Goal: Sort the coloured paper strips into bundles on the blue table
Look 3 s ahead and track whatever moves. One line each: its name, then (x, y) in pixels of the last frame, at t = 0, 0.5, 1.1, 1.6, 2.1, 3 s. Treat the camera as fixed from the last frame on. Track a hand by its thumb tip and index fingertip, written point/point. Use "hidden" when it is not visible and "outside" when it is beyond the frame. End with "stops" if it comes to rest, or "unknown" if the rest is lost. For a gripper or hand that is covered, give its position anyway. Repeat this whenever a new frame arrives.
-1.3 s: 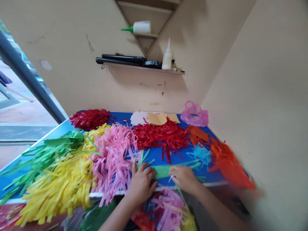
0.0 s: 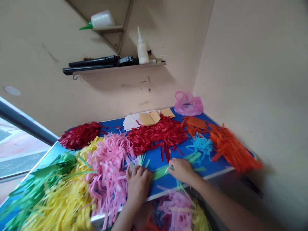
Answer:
small white stick: (168, 169) (167, 177) (167, 177) (167, 169) (169, 171) (165, 175)
left hand: (150, 175)/(151, 175) (153, 175)/(154, 174) (154, 177)/(158, 176) (149, 175)/(150, 178) (148, 175)/(147, 179) (154, 174)/(156, 174)
right hand: (170, 168)/(171, 169) (167, 174)/(167, 177) (167, 174)/(166, 175) (169, 167)/(168, 169) (171, 168)/(170, 170) (166, 170)/(166, 171)

